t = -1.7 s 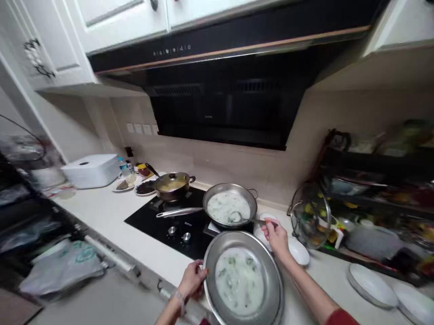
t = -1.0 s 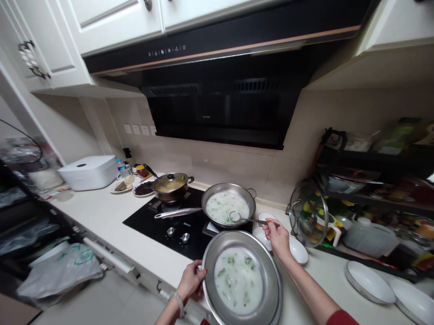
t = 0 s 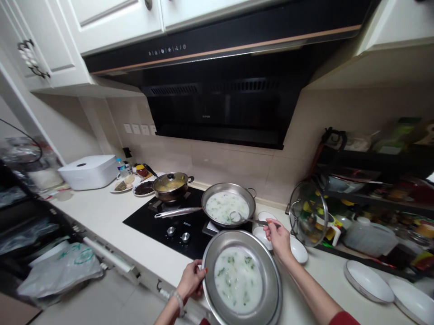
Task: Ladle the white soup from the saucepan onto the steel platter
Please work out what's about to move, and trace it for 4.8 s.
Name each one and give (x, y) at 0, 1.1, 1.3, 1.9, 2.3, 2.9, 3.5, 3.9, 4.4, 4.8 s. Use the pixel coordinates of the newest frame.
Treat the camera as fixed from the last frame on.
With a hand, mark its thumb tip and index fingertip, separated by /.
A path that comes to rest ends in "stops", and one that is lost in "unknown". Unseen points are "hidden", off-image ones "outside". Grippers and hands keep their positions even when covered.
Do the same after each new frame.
steel ladle: (250, 220) (255, 261) (255, 254) (254, 216) (249, 218) (253, 217) (253, 218) (253, 218) (260, 237) (260, 258)
right hand: (268, 219)/(267, 220) (277, 273)/(269, 265) (279, 272)/(272, 262) (268, 219)/(266, 217) (261, 219)/(260, 217) (267, 219)/(266, 218) (269, 219)/(269, 219) (272, 219)/(272, 219) (288, 241)/(284, 238) (285, 272)/(277, 264)

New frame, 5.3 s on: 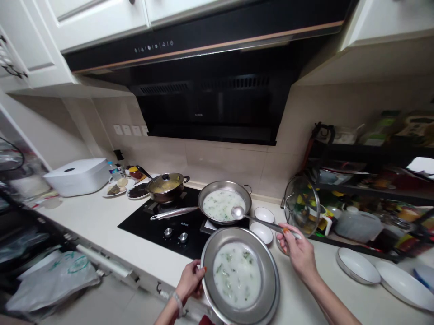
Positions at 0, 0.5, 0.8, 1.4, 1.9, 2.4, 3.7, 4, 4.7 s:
steel ladle: (258, 220) (246, 213) (246, 213) (247, 214) (248, 216) (255, 226) (253, 216) (245, 214) (245, 216)
right hand: (284, 229)/(280, 225) (256, 217)/(254, 213) (260, 213)/(258, 212) (264, 213)/(263, 213) (266, 213)/(265, 214) (279, 226)/(276, 224) (272, 223)/(270, 220) (256, 217)/(254, 215) (258, 215)/(257, 214)

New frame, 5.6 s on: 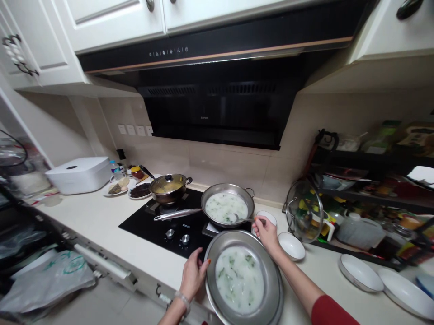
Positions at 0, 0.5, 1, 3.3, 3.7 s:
steel ladle: (244, 220) (233, 220) (218, 215) (220, 220) (220, 220)
shallow white bowl: (292, 246) (292, 246) (291, 244) (397, 317) (397, 317)
left hand: (208, 258)/(204, 248) (238, 224)/(240, 222) (224, 215)/(220, 213) stops
right hand: (255, 217)/(255, 218) (233, 223)/(232, 216) (284, 248)/(285, 252) unknown

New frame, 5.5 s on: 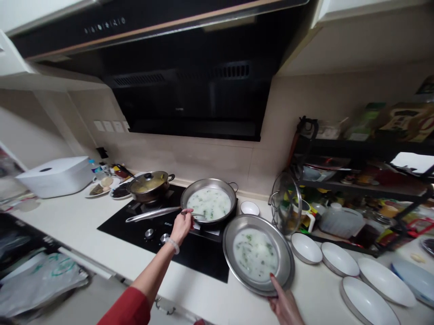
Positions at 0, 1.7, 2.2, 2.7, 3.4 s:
steel ladle: (196, 215) (186, 206) (189, 207) (214, 221) (233, 241)
left hand: (192, 213)/(194, 211) (175, 206)/(178, 203) (176, 206)/(180, 203) (200, 214)/(205, 214) (226, 245)/(233, 246)

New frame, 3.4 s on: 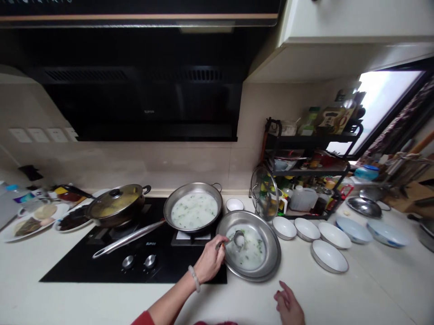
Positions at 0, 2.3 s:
steel ladle: (230, 240) (173, 219)
left hand: (224, 246)/(230, 245) (159, 221)/(162, 217)
right hand: (278, 290)/(278, 284) (270, 260)/(278, 255)

